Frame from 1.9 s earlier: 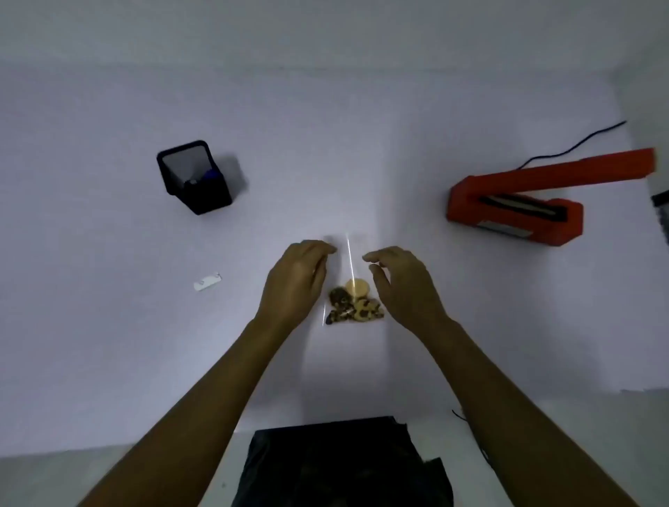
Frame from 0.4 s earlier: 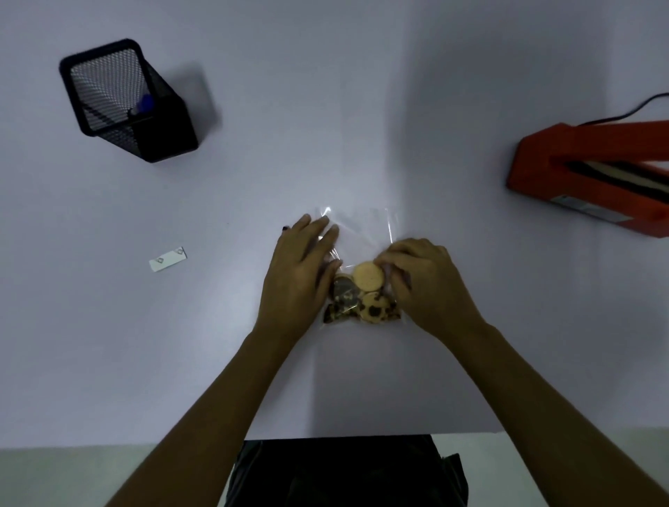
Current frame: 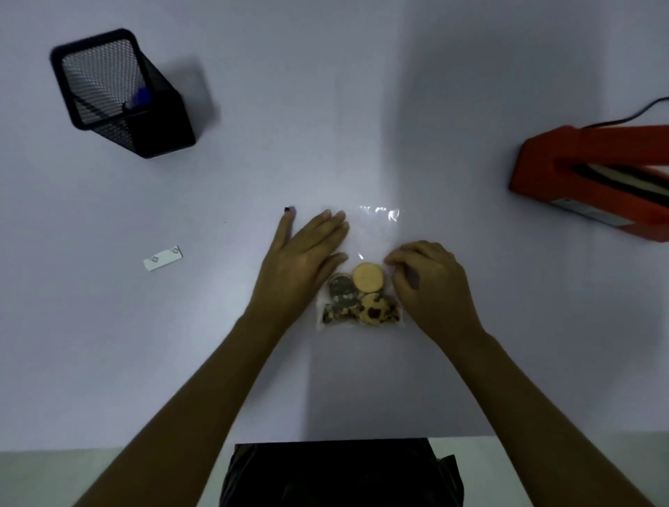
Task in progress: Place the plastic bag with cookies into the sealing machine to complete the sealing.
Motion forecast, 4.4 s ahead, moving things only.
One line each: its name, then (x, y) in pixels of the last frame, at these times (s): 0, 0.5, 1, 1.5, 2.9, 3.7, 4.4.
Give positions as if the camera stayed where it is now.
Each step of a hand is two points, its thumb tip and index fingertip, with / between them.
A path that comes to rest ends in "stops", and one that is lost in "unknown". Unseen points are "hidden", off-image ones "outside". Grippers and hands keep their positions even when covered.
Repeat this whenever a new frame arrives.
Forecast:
left hand: (342, 252)/(342, 224) (339, 263)/(336, 218) (361, 250)/(370, 218) (328, 248)/(324, 201) (339, 265)/(325, 201) (343, 265)/(328, 199) (340, 239)/(302, 213)
right hand: (396, 267)/(391, 263) (368, 244)/(369, 203) (390, 253)/(395, 202) (391, 252)/(396, 203) (357, 199)/(399, 155) (384, 250)/(402, 187) (395, 262)/(395, 215)

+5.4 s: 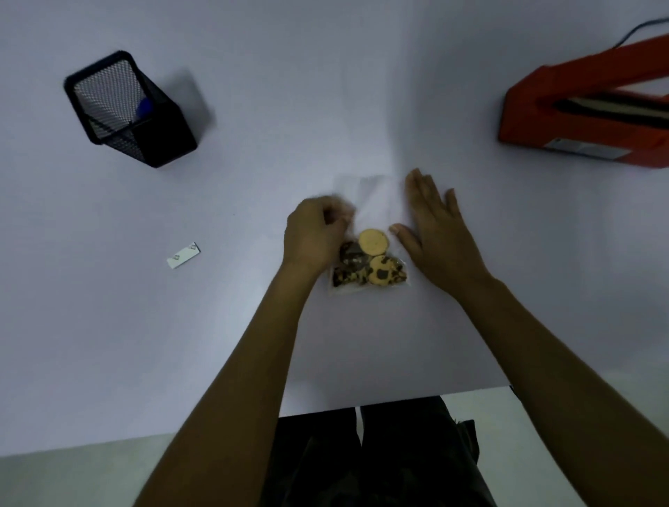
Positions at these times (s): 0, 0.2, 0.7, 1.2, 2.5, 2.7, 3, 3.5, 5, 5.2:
clear plastic bag of cookies: (369, 243) (365, 237) (477, 233) (629, 191) (624, 168) (622, 168) (625, 167) (620, 169) (585, 179) (587, 179)
red heat sealing machine: (598, 115) (598, 115) (598, 115) (598, 115) (598, 115) (598, 115) (598, 115) (587, 122) (565, 130) (570, 129)
left hand: (346, 214)/(354, 210) (344, 209)/(357, 212) (465, 192)/(480, 195) (609, 142)/(626, 161) (612, 116)/(615, 130) (607, 117)/(609, 132) (606, 117)/(613, 130) (602, 117)/(604, 133) (565, 189)/(550, 186) (566, 191)/(551, 185)
right hand: (395, 223)/(414, 176) (397, 216)/(414, 184) (555, 212)/(533, 215) outside outside/(664, 174) outside outside outside outside outside

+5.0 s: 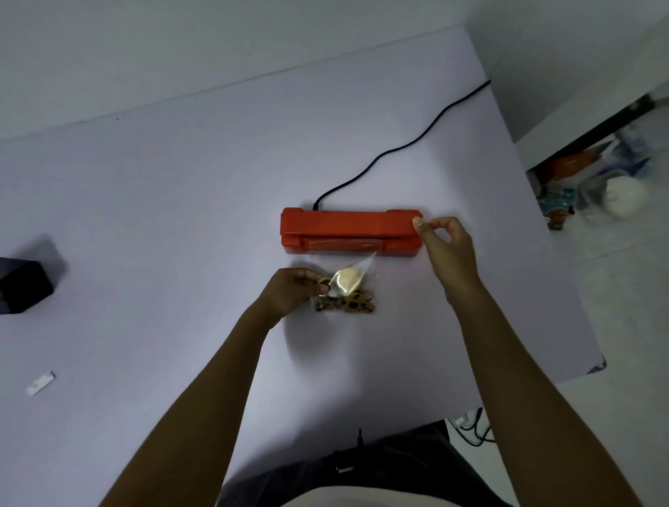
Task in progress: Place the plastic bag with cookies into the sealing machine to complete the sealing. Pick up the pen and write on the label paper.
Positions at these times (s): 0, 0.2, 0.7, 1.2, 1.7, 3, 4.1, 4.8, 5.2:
clear plastic bag of cookies: (346, 277) (346, 277) (346, 277) (345, 277) (346, 278) (347, 276) (340, 275) (284, 302) (219, 332)
left hand: (327, 289)/(325, 284) (327, 290)/(325, 284) (326, 291)/(324, 284) (326, 289)/(324, 283) (329, 289)/(321, 287) (293, 236)/(286, 210) (293, 236)/(288, 210) (224, 285)/(253, 291) (190, 320)/(187, 334)
right hand: (416, 218)/(424, 228) (418, 217)/(431, 233) (419, 217)/(435, 235) (419, 217)/(439, 215) (418, 216)/(445, 218) (367, 259)/(368, 262) (354, 259)/(348, 253) (305, 290)/(297, 282) (241, 312)/(243, 307)

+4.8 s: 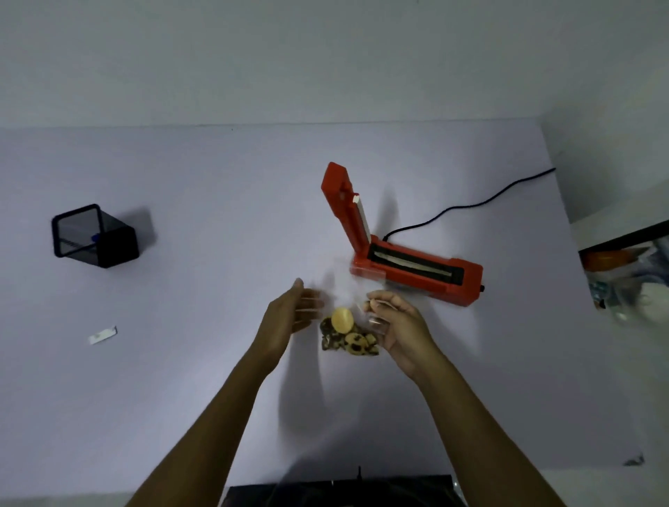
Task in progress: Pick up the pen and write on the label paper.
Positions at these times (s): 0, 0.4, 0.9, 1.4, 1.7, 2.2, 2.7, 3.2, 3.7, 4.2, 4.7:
clear plastic bag of cookies: (350, 314) (278, 328) (274, 322) stops
blue marker pen: (96, 238) (96, 238) (96, 238) (96, 238) (98, 233) (86, 235) outside (105, 186) (115, 287) (125, 354) (134, 382)
small blue pen cap: hidden hidden hidden hidden hidden hidden outside outside (59, 298) stops
left hand: (303, 285)/(323, 298) (255, 310)/(247, 323) (228, 307)/(219, 313) (49, 284)/(45, 262) (61, 285)/(54, 255) (20, 270)/(18, 238) outside outside (51, 302)/(50, 308) (44, 304)/(43, 303) (79, 337)/(88, 326)
right hand: (371, 307)/(366, 298) (301, 315)/(304, 310) (313, 289)/(316, 295) (93, 258)/(106, 244) (68, 230)/(89, 218) (65, 212)/(83, 221) outside (78, 177)/(52, 188) (61, 295)/(61, 295) (81, 339)/(91, 347) (110, 363)/(112, 354)

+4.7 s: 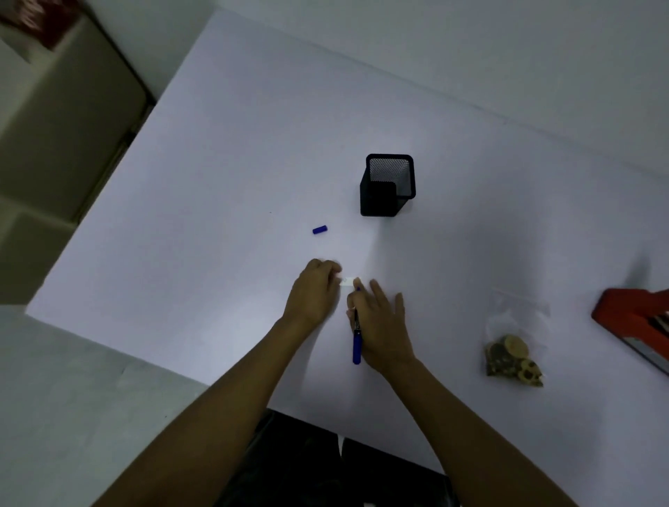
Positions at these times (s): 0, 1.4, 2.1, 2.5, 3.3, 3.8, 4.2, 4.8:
blue marker pen: (356, 335) (349, 324) (340, 294) (351, 282) (368, 279) (369, 278) (397, 263) (399, 257)
small white paper label: (346, 281) (350, 279) (358, 269) (362, 262) (369, 260) (369, 266) stops
left hand: (336, 276)/(339, 267) (357, 274)/(348, 278) (344, 266)/(348, 283) (353, 260)/(364, 264) (364, 265)/(365, 256) (364, 294)/(360, 270) stops
right hand: (355, 312)/(352, 302) (357, 320)/(356, 288) (367, 298)/(363, 288) (373, 277)/(369, 273) (380, 270)/(377, 267) (381, 265)/(375, 264) (379, 240)/(374, 232) (372, 245)/(382, 259)

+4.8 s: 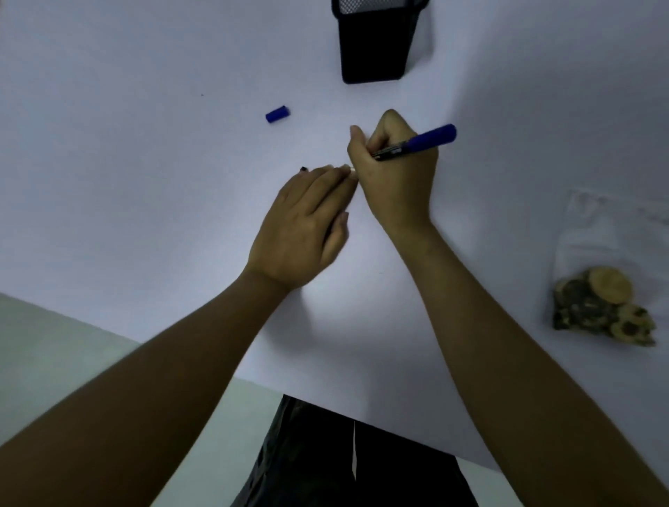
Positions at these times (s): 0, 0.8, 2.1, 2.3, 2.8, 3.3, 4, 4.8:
blue marker pen: (406, 146) (411, 145) (407, 150) (411, 145) (414, 149) (421, 151) (417, 150) (418, 142)
right hand: (355, 126)/(372, 149) (364, 130)/(376, 148) (363, 131)/(373, 149) (366, 132)/(376, 148) (370, 135)/(379, 148) (377, 132)/(386, 146) (371, 135)/(381, 149) (373, 136)/(380, 151)

